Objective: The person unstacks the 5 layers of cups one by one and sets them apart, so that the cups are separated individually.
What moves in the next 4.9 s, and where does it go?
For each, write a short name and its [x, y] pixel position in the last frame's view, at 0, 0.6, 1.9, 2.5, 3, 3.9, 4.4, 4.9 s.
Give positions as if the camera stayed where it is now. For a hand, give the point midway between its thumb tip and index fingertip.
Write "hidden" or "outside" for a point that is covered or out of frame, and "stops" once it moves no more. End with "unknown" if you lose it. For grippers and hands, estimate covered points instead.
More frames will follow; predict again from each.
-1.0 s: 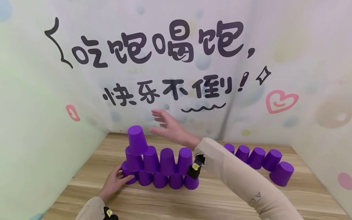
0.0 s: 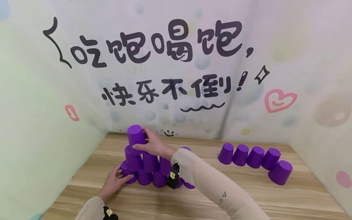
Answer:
purple plastic cup: [137, 138] [155, 120] [258, 152] [261, 170] [262, 169] [267, 168] [268, 167] [269, 164]
right hand: [135, 137] [154, 119] [256, 149] [262, 169] [263, 163] [266, 162] [267, 163] [270, 147]

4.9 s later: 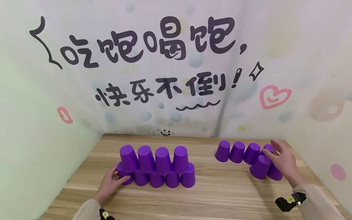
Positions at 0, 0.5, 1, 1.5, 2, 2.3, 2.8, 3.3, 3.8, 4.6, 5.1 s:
purple plastic cup: [180, 159] [180, 159] [180, 159] [180, 159] [205, 145] [232, 148] [242, 164] [242, 166] [242, 165] stops
right hand: [265, 144] [225, 127] [183, 148] [178, 152] [205, 139] [230, 141] [241, 157] [242, 159] [242, 157] [238, 140] [192, 136]

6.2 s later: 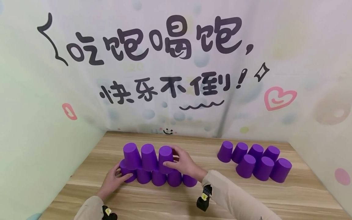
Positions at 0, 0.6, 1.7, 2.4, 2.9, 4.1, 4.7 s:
purple plastic cup: [166, 159] [198, 142] [227, 164] stops
right hand: [164, 154] [198, 138] [227, 158] [229, 159] [230, 157] [230, 155] [223, 136]

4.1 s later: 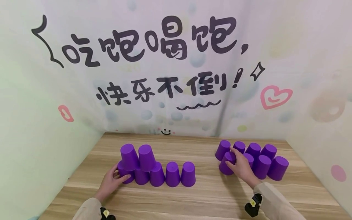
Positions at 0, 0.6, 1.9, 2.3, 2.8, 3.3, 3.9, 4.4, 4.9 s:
purple plastic cup: [147, 158] [147, 158] [146, 157] [147, 158] [158, 148] [197, 138] [257, 142] [293, 161] [294, 179]
right hand: [228, 154] [220, 135] [144, 152] [144, 156] [157, 144] [196, 136] [257, 140] [292, 160] [295, 176]

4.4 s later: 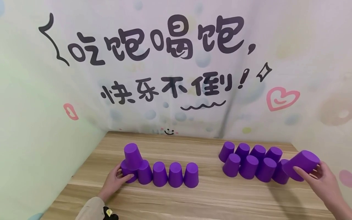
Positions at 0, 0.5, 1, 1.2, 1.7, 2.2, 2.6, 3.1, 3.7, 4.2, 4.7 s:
purple plastic cup: [301, 165] [301, 183] [297, 190] [298, 189] [299, 188] [299, 188] [309, 192] stops
right hand: [298, 163] [301, 180] [297, 188] [296, 187] [297, 186] [296, 185] [313, 164] [275, 120] [175, 114] [133, 142] [128, 149]

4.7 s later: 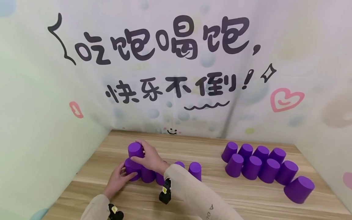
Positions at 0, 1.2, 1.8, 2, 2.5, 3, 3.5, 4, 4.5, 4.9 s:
purple plastic cup: [136, 153] [210, 145] [273, 171] [277, 182] [279, 188] [281, 188] stops
right hand: [133, 148] [211, 138] [273, 164] [279, 174] [281, 183] [283, 181] stops

